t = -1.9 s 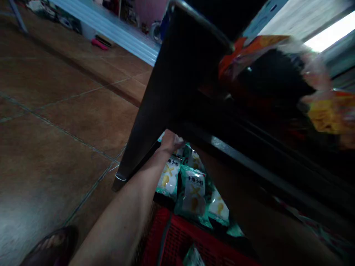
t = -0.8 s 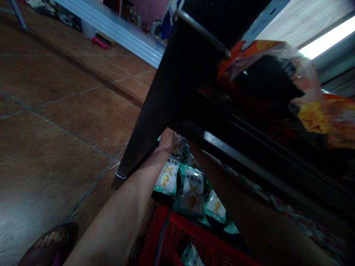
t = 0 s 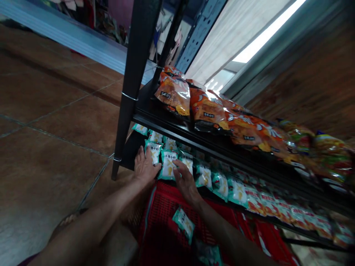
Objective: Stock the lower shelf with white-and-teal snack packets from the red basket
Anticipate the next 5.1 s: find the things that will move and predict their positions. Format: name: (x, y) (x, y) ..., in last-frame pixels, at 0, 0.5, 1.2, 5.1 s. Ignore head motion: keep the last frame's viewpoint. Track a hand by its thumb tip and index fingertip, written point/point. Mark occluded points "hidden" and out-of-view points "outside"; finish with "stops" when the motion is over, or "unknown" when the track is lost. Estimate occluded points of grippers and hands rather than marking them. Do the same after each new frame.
left hand: (158, 164)/(148, 146) (157, 162)/(150, 145) (161, 163)/(157, 149) (173, 177)/(173, 162)
right hand: (175, 169)/(173, 162) (171, 168)/(171, 161) (174, 169)/(178, 156) (184, 152)/(182, 149)

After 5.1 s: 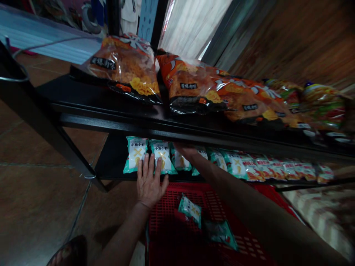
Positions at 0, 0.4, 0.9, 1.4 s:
left hand: (166, 175)/(162, 159) (169, 176)/(168, 159) (172, 174)/(170, 157) (169, 170)/(169, 154)
right hand: (173, 142)/(171, 138) (185, 155)/(185, 145) (174, 155)/(181, 142) (178, 154)/(186, 143)

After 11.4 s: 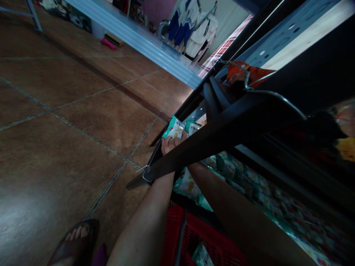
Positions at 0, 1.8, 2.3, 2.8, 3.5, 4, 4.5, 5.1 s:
white-and-teal snack packet: (202, 256) outside outside outside hidden hidden hidden hidden

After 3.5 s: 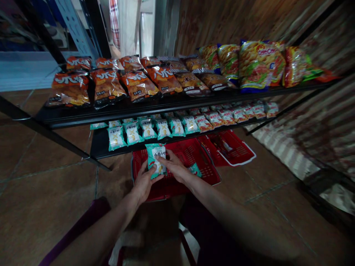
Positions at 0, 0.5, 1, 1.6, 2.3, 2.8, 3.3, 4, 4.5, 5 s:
white-and-teal snack packet: (156, 160) (163, 162) (164, 165) (158, 174) (144, 160) (141, 163) (138, 167) (152, 160) stops
left hand: (157, 165)/(154, 158) (160, 167)/(160, 162) (155, 161)/(156, 160) (147, 156)/(147, 157) (125, 153)/(127, 152) unknown
right hand: (157, 155)/(159, 150) (169, 145)/(169, 147) (167, 144)/(168, 148) (157, 149)/(159, 153) (154, 166)/(156, 168) (149, 174)/(154, 172) (156, 166)/(157, 163) (162, 145)/(163, 146) (163, 145)/(164, 146) (165, 145)/(167, 145)

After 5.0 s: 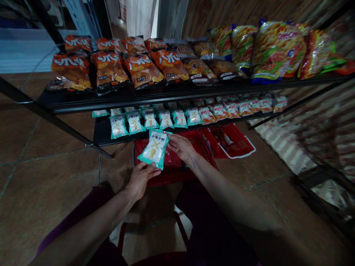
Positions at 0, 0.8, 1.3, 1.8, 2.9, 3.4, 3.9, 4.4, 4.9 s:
white-and-teal snack packet: (155, 149) (154, 149) (154, 150) (152, 151) (155, 148) (154, 149) (154, 154) (144, 149) (144, 145)
left hand: (157, 163)/(153, 164) (158, 164)/(154, 165) (157, 165)/(156, 166) (157, 165)/(156, 168) (150, 162)/(145, 155) (148, 162)/(144, 155) (146, 149)/(146, 149) (135, 148)/(134, 147) (138, 143)/(137, 138)
right hand: (168, 136)/(170, 136) (166, 136)/(168, 137) (164, 135)/(165, 136) (162, 137)/(164, 138) (163, 134)/(165, 136) (161, 134)/(164, 136) (155, 136)/(157, 137) (151, 140)/(146, 143) (153, 143)/(154, 141)

